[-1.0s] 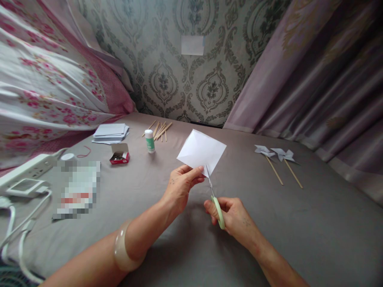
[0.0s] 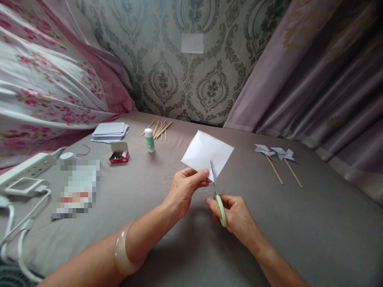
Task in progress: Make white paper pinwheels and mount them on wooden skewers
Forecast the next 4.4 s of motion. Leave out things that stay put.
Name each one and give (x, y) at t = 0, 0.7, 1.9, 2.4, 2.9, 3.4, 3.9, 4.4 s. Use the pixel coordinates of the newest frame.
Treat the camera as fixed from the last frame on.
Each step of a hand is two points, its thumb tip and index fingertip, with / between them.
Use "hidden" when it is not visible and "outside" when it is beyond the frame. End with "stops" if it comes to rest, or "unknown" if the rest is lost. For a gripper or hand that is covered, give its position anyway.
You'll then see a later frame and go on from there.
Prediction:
white paper square: (208, 155) (207, 155) (222, 167) (219, 167) (197, 147) (202, 156) stops
scissors with pale green handles: (217, 196) (217, 195) (249, 179) (241, 183) (212, 200) (212, 201) (213, 199) (213, 196)
left hand: (211, 172)/(208, 176) (212, 172)/(209, 174) (214, 171)/(215, 170) (220, 183)/(216, 184) (202, 162)/(195, 164) (207, 168)/(201, 169) stops
right hand: (204, 200)/(216, 215) (206, 198)/(216, 217) (232, 180)/(237, 192) (226, 183)/(226, 190) (201, 201)/(205, 218) (199, 203)/(209, 221) (201, 201)/(208, 218) (201, 200)/(210, 217)

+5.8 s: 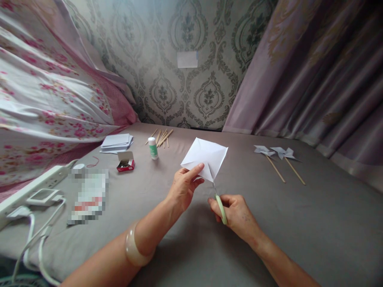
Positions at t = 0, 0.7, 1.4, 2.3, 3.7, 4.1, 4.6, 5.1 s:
white paper square: (205, 158) (194, 155) (201, 161) (191, 159) (186, 158) (183, 167) (192, 164) (195, 165)
scissors with pale green handles: (217, 196) (227, 199) (255, 192) (257, 196) stops
green and white glue stick: (153, 148) (153, 148) (153, 148) (153, 148) (154, 149) (176, 136) (216, 161) (208, 169)
left hand: (206, 165)/(201, 165) (196, 160)/(192, 158) (202, 165)/(198, 162) (189, 162)/(185, 161) (179, 162)/(181, 166) (187, 165)/(183, 162) (192, 164)/(191, 161) (190, 160)/(197, 162)
right hand: (208, 201)/(218, 217) (222, 209)/(231, 216) (259, 197)/(264, 201) (251, 187)/(255, 194) (149, 153)/(154, 151) (166, 141)/(169, 144) (213, 166)/(214, 159) (208, 173)/(207, 166)

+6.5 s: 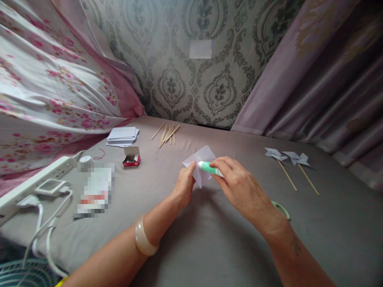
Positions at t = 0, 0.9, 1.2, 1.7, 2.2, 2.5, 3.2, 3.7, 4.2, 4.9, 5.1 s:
white paper square: (201, 165) (201, 166) (202, 167) (200, 165) (199, 163) (200, 162) (201, 162) (203, 164) (200, 160) (194, 155) (196, 156)
green and white glue stick: (212, 169) (213, 169) (215, 170) (216, 170) (235, 158) (229, 164) (221, 166) (237, 156) (223, 165) (216, 163) (218, 163)
left hand: (198, 161)/(201, 169) (199, 162)/(200, 173) (198, 162)/(199, 172) (197, 159)/(199, 168) (191, 160)/(197, 158) (192, 158)/(198, 159) (198, 157)/(201, 165) (195, 160)/(200, 160) (194, 157)/(198, 159) (193, 153)/(195, 167) (195, 154)/(197, 168)
right hand: (215, 174)/(208, 170) (218, 173)/(210, 170) (216, 172)/(212, 168) (215, 175)/(211, 169) (230, 157)/(235, 154) (226, 163)/(230, 159) (218, 168)/(220, 162) (236, 154)/(239, 152) (222, 168)/(226, 163) (214, 164)/(222, 162) (215, 166)/(220, 162)

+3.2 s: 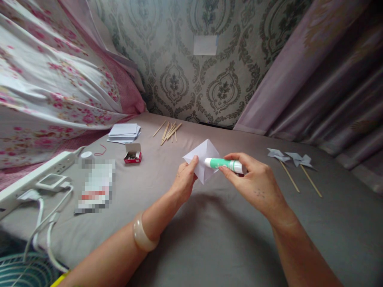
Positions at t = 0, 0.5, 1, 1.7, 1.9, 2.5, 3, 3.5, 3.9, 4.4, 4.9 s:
white paper square: (204, 160) (206, 162) (203, 159) (197, 154) (199, 154) (198, 154) (199, 153) (198, 152) (195, 153) (189, 155) (189, 151)
green and white glue stick: (224, 165) (241, 155) (227, 164) (220, 161) (221, 161) (227, 161) (231, 163) (235, 162) (230, 156) (228, 158) (216, 160)
left hand: (201, 155)/(203, 163) (197, 158)/(203, 158) (196, 155)/(200, 158) (196, 152)/(198, 165) (198, 152)/(200, 167) (196, 150)/(197, 160) (192, 151)/(197, 152) (192, 151)/(196, 152) (188, 152)/(192, 152) (183, 154)/(184, 152) (184, 150)/(186, 149)
right hand: (222, 167)/(223, 161) (241, 153)/(244, 151) (226, 167)/(230, 162) (217, 163)/(225, 161) (218, 165)/(223, 161) (227, 167)/(228, 160) (234, 175)/(237, 161) (242, 172)/(240, 158) (240, 158)/(233, 157) (233, 159)/(226, 157) (221, 160)/(216, 161)

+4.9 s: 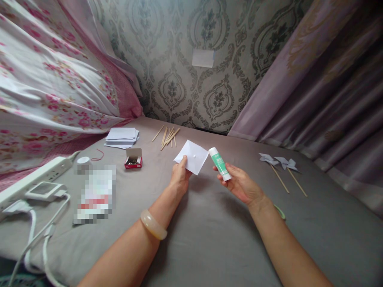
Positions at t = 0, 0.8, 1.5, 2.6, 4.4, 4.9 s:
green and white glue stick: (220, 164) (207, 131) (202, 161) (202, 161) (153, 149) (153, 150)
left hand: (187, 155)/(189, 154) (185, 157)/(187, 156) (184, 155)/(186, 158) (191, 154)/(192, 164) unknown
right hand: (224, 164)/(220, 166) (206, 135)/(203, 135) (206, 164)/(199, 158) (204, 164)/(201, 159) (149, 156)/(150, 152) (150, 158)/(151, 152)

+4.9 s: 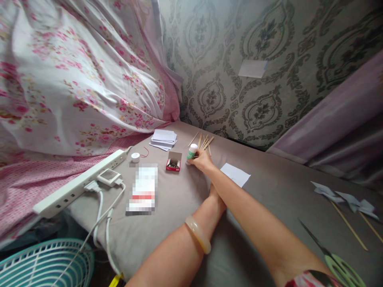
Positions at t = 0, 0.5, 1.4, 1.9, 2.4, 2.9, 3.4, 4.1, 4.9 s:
white paper square: hidden (237, 180) (269, 185) (267, 180) (266, 181) (271, 182) (265, 179) (265, 178) (269, 180)
right hand: (188, 161)/(189, 156) (215, 154)/(214, 151) (290, 208)/(284, 202) (281, 203)/(270, 199) (296, 200)/(281, 195) (306, 198)/(287, 193) (275, 200)/(265, 191) (271, 199)/(264, 197) (278, 195)/(274, 198)

